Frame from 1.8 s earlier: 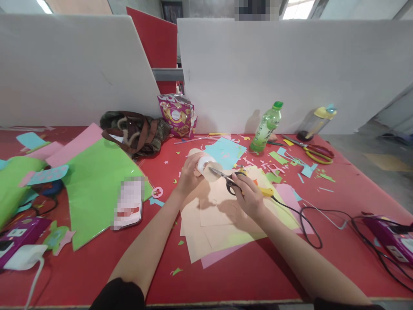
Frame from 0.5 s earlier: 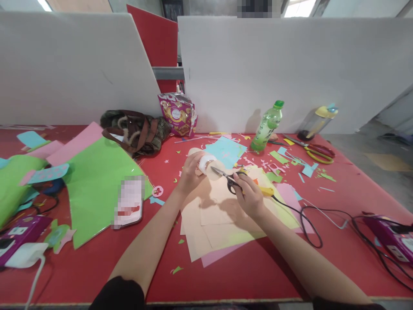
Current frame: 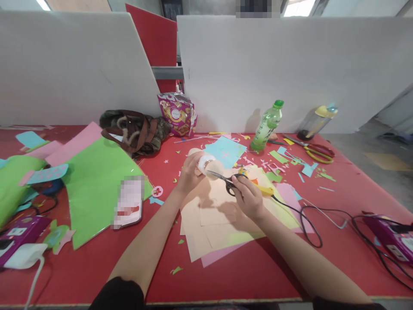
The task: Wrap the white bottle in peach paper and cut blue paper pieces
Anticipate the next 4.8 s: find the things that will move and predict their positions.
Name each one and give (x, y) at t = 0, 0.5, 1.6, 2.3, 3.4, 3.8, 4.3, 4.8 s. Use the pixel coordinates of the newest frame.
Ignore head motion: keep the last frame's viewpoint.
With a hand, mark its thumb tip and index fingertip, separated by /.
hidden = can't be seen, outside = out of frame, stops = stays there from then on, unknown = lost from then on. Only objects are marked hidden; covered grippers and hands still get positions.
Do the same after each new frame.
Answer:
white bottle wrapped in peach paper: (203, 162) (203, 161) (203, 161) (191, 157) (194, 158) (192, 156) (196, 160) (196, 160)
black-handled scissors: (227, 180) (226, 179) (233, 177) (235, 174) (223, 185) (231, 188) stops
yellow hot glue gun: (264, 189) (264, 189) (264, 189) (264, 189) (264, 189) (249, 184) (265, 174) (265, 176)
left hand: (208, 169)/(206, 155) (207, 168)/(205, 155) (207, 169)/(206, 156) (196, 164)/(199, 153) (195, 170)/(202, 158) (204, 172)/(208, 170) (216, 208)/(213, 209) (216, 225)/(219, 216)
right hand: (235, 186)/(228, 177) (235, 186)/(229, 177) (238, 184)/(232, 175) (237, 182)/(237, 175) (232, 187)/(229, 185) (254, 190)/(253, 184) (255, 183)/(250, 180) (229, 209)/(222, 196)

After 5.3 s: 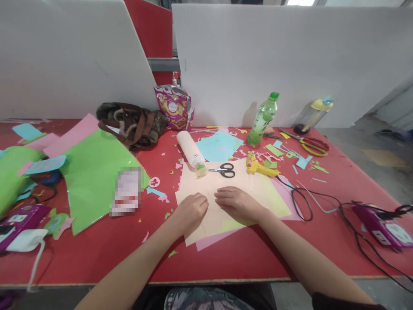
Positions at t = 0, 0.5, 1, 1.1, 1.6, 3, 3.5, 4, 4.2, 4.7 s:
peach paper strip: (214, 203) (221, 204) (218, 197) (218, 193) (220, 189) (227, 163) (225, 186) (208, 179) (213, 183) hidden
left hand: (205, 206)/(205, 212) (216, 223)/(219, 220) (211, 211)/(218, 206) (209, 207)/(217, 202) (206, 200)/(210, 191) (211, 224)/(219, 206) (207, 209)/(216, 202) (192, 188)/(192, 178) (199, 196)/(202, 183) (209, 213)/(213, 196)
right hand: (221, 204)/(214, 203) (232, 187)/(230, 182) (236, 185)/(229, 183) (237, 186)/(228, 185) (229, 189)/(227, 179) (245, 179)/(238, 172) (245, 179)/(239, 173) (238, 182)/(231, 182) (235, 186)/(229, 186) (221, 157)/(219, 157)

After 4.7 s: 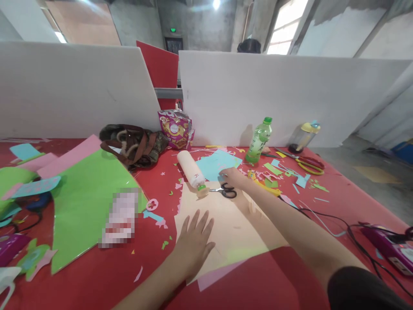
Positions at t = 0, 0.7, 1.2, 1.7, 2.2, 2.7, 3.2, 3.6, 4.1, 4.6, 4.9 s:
blue paper sheet: (219, 164) (218, 157) (242, 148) (256, 156) (227, 192) (214, 214) (211, 217) (221, 231) stops
left hand: (211, 240)/(214, 220) (215, 239)/(214, 219) (209, 237)/(214, 217) (211, 230)/(211, 211) (210, 219)/(209, 203) (199, 210)/(203, 205) (205, 214)/(203, 207) (213, 222)/(215, 220) (216, 224)/(217, 216) (214, 227)/(216, 216) (215, 229)/(217, 220)
right hand: (221, 176)/(219, 176) (224, 162)/(223, 158) (259, 143)/(262, 134) (263, 167)/(268, 153) (249, 185)/(246, 181) (231, 235)/(220, 207) (226, 241)/(222, 208) (223, 232)/(223, 211) (223, 229)/(225, 211) (223, 229)/(225, 213) (223, 230)/(225, 216)

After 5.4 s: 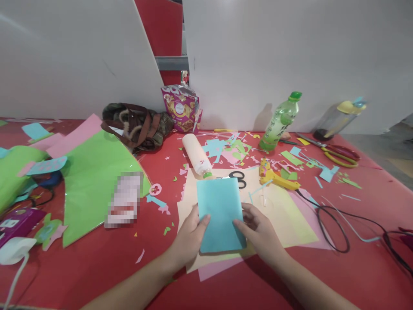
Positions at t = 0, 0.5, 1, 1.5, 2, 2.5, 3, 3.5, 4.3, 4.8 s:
blue paper sheet: (221, 214) (222, 216) (221, 215) (220, 215) (225, 223) (227, 224) (224, 230) (226, 236) (226, 242) (227, 247)
left hand: (214, 211)/(214, 202) (213, 214)/(215, 203) (212, 215)/(215, 207) (211, 213)/(212, 204) (217, 217)/(220, 206) (216, 215)/(219, 206) (211, 211)/(217, 203) (211, 212)/(218, 207) (215, 217)/(222, 217) (217, 220)/(223, 224)
right hand: (234, 218)/(233, 208) (239, 222)/(237, 207) (242, 216)/(242, 202) (240, 217)/(240, 203) (235, 217)/(233, 213) (239, 213)/(240, 220) (238, 214)/(235, 218) (239, 213)/(245, 226) (242, 209)/(247, 219) (253, 202)/(251, 213)

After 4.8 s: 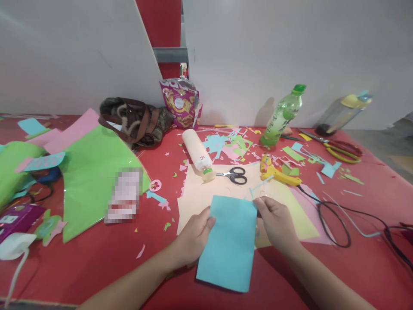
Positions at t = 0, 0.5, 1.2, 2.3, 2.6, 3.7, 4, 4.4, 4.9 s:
blue paper sheet: (228, 242) (219, 237) (219, 209) (229, 221) (230, 227) (230, 236) (228, 242) (227, 196) (230, 211)
right hand: (255, 198)/(252, 209) (249, 214)/(237, 212) (234, 216)/(237, 229) (241, 206)/(249, 219) (244, 204)/(247, 213) (255, 196)/(254, 209) (249, 207)/(242, 200) (242, 207)/(244, 215) (241, 208)/(242, 205)

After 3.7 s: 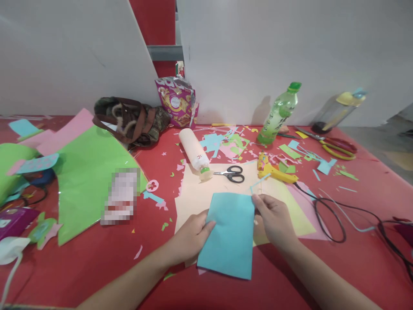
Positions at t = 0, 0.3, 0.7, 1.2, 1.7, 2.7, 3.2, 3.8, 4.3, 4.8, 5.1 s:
blue paper sheet: (228, 234) (226, 240) (224, 195) (227, 210) (233, 219) (240, 241) (236, 265) (227, 241) (221, 255) (220, 257) (221, 253)
left hand: (220, 220)/(226, 217) (218, 216)/(223, 210) (205, 201)/(216, 197) (216, 212)/(222, 203) (217, 218)/(219, 227) (216, 228)/(210, 235) (222, 232)/(218, 241) (209, 216)/(212, 222) (211, 222)/(218, 225) (210, 225)/(214, 230) (207, 222)/(211, 228)
right hand: (252, 194)/(251, 207) (246, 205)/(239, 198) (240, 205)/(242, 213) (238, 207)/(239, 203) (248, 195)/(253, 208) (241, 209)/(237, 217) (229, 231)/(225, 237) (239, 212)/(236, 216) (231, 220)/(226, 223) (231, 218)/(229, 223) (239, 210)/(237, 217)

